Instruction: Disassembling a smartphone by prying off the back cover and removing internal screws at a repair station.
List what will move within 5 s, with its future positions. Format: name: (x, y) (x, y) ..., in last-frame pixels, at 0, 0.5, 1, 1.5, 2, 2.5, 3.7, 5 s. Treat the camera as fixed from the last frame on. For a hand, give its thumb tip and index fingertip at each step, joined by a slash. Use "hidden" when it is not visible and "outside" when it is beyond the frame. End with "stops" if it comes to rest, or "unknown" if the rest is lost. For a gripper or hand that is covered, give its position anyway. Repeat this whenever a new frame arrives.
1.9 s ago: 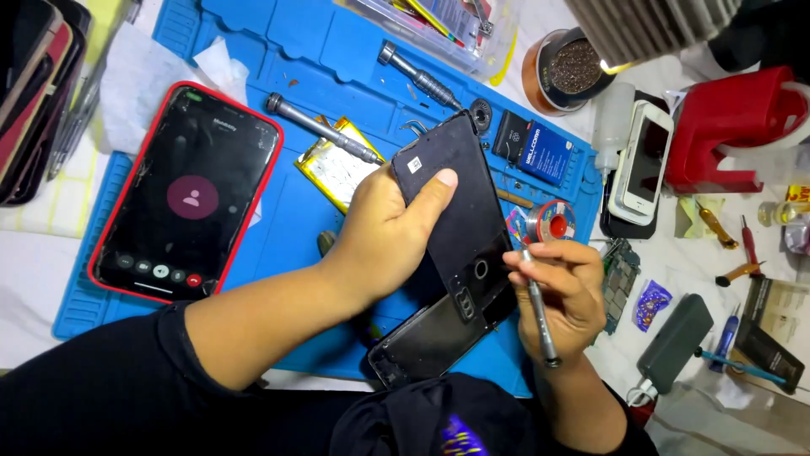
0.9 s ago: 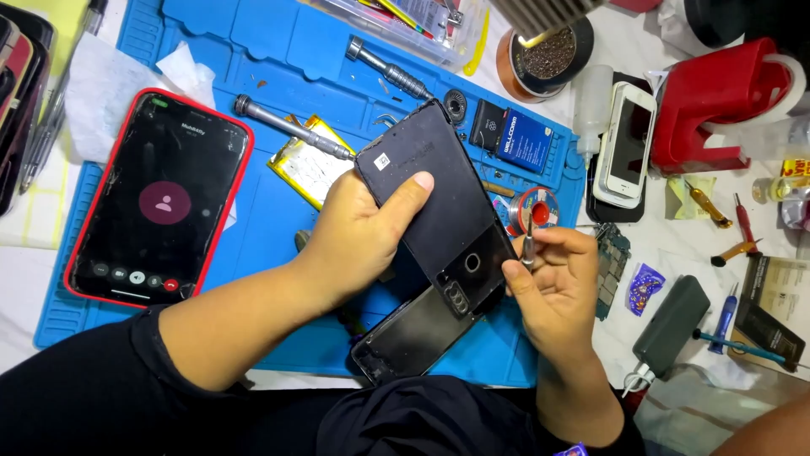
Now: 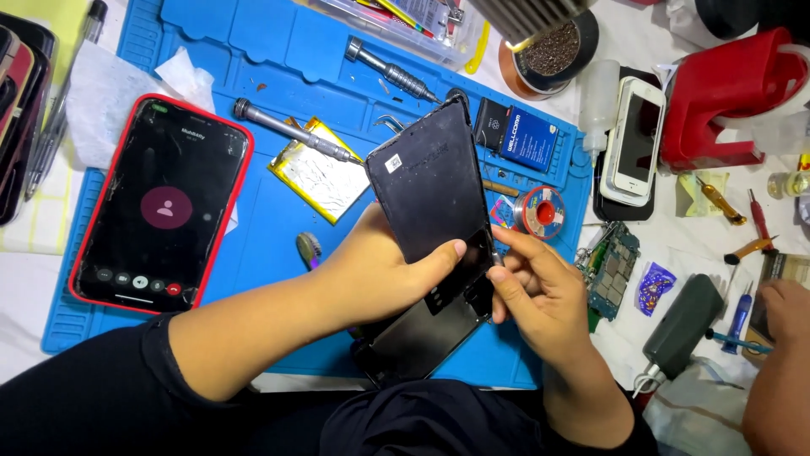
black phone back cover: (433, 205) (433, 203) (439, 209) (445, 225) (440, 214) (433, 211) (447, 226) (443, 222)
left hand: (456, 239)/(465, 209) (459, 234)/(471, 209) (463, 247)/(481, 223) (475, 253)/(492, 243) (461, 247)/(466, 222) (456, 242)/(464, 213) (461, 250)/(471, 239) (458, 246)/(472, 238)
right hand: (499, 268)/(496, 230) (511, 267)/(494, 228) (516, 268)/(498, 234) (515, 276)/(497, 244) (521, 273)/(497, 242) (512, 270)/(494, 238) (509, 268)/(489, 249) (504, 257)/(482, 248)

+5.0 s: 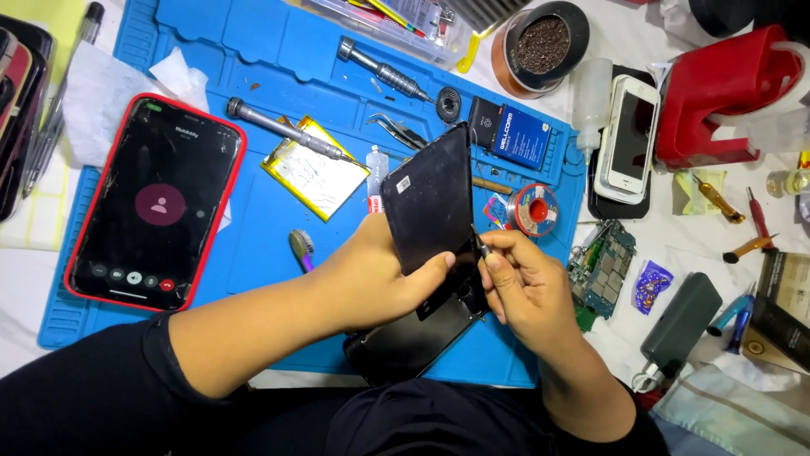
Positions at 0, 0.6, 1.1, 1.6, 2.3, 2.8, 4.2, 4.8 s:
black phone back cover: (433, 218) (438, 222) (413, 188) (418, 195) (425, 208) (423, 208) (421, 196) (424, 206)
silver precision screwdriver: (485, 255) (489, 257) (507, 267) (499, 265) (492, 264) (506, 264) (500, 273) (503, 281)
left hand: (447, 241)/(461, 234) (450, 249)/(457, 254) (443, 222)/(444, 187) (442, 231)/(446, 197) (447, 241)/(455, 214) (443, 239)/(457, 217) (443, 233)/(448, 225) (446, 242)/(465, 213)
right hand: (495, 253)/(474, 245) (492, 250)/(475, 282) (513, 268)/(506, 225) (506, 262)/(489, 229) (497, 267)/(480, 241) (511, 263)/(496, 229) (506, 272)/(486, 239) (510, 272)/(491, 245)

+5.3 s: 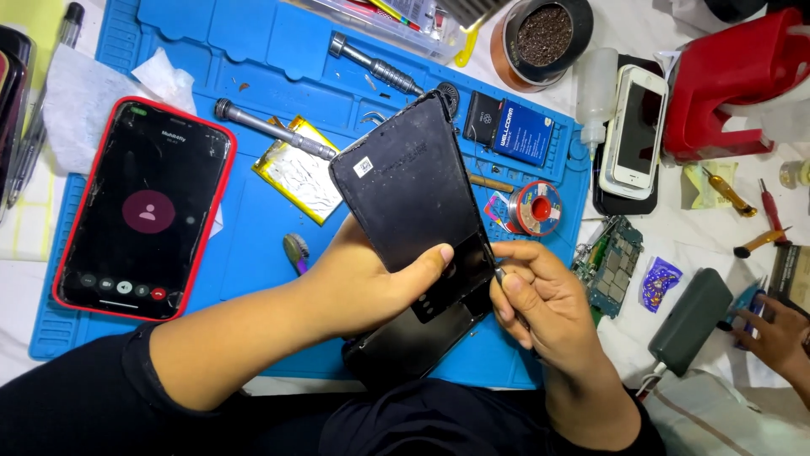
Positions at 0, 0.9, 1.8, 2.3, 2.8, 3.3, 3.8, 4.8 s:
black phone back cover: (415, 206) (420, 212) (421, 212) (425, 219) (422, 216) (429, 225) (420, 215) (416, 213)
left hand: (438, 247)/(447, 218) (440, 246)/(456, 222) (440, 246)/(455, 225) (445, 249)/(461, 228) (442, 249)/(457, 234) (445, 256)/(463, 237) (443, 245)/(457, 228) (447, 247)/(456, 223)
right hand: (511, 277)/(490, 246) (504, 278)/(480, 244) (503, 271)/(482, 241) (505, 274)/(482, 249) (502, 272)/(481, 245) (505, 270)/(480, 256) (502, 269)/(481, 245) (488, 274)/(493, 236)

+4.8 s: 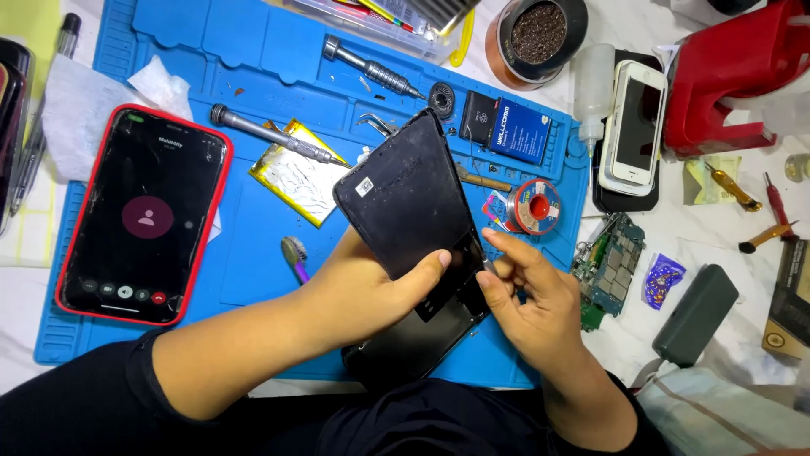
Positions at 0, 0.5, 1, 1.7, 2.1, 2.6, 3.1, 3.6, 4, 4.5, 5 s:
black phone back cover: (413, 213) (418, 220) (420, 226) (438, 258) (442, 263) (450, 269) (466, 276) (425, 329) (459, 336) (507, 337) (460, 358)
silver precision screwdriver: (490, 269) (488, 269) (487, 266) (544, 254) (559, 278) (568, 277) (529, 281) (538, 260) (603, 283) (596, 277) (608, 311)
left hand: (444, 247)/(453, 223) (446, 256)/(459, 231) (437, 263)/(448, 259) (450, 264)/(425, 289) (453, 275)/(405, 295) (449, 295)/(429, 312) (443, 337)/(460, 287) (427, 269)/(432, 261) (426, 327)/(456, 300) (443, 295)/(471, 285) (413, 304)/(443, 307)
right hand: (487, 273)/(492, 235) (480, 274)/(479, 237) (479, 277)/(479, 243) (540, 261)/(547, 214) (519, 263)/(537, 268) (530, 257)/(555, 230) (497, 285)/(515, 256) (535, 262)/(552, 255) (637, 265)/(655, 253) (603, 237)/(586, 238) (583, 317)/(604, 269)

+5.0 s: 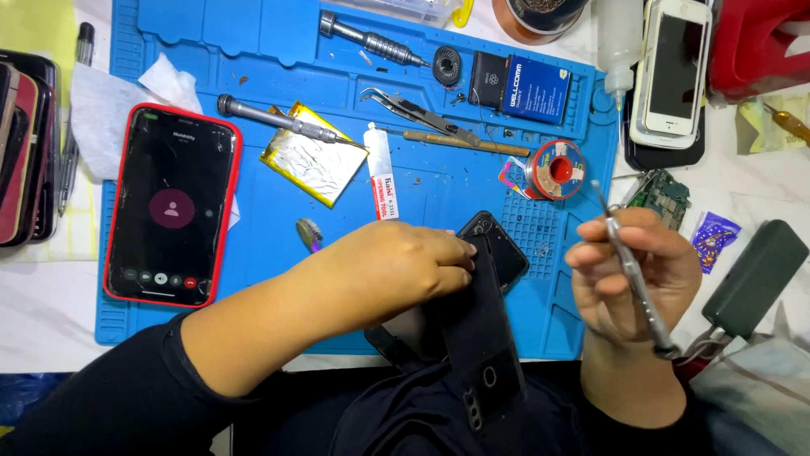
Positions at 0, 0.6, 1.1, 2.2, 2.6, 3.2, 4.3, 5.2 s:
silver precision screwdriver: (634, 276) (544, 266) (541, 273) (530, 319) stops
left hand: (428, 280)/(459, 281) (410, 292)/(435, 301) (423, 294)/(442, 295) (452, 302)/(455, 301) stops
right hand: (606, 284)/(628, 231) (511, 238)/(512, 228) (508, 242)/(502, 245) (503, 284)/(500, 288) (497, 285)/(500, 286) (495, 274)/(497, 279) (495, 285)/(507, 283) (493, 276)/(498, 279)

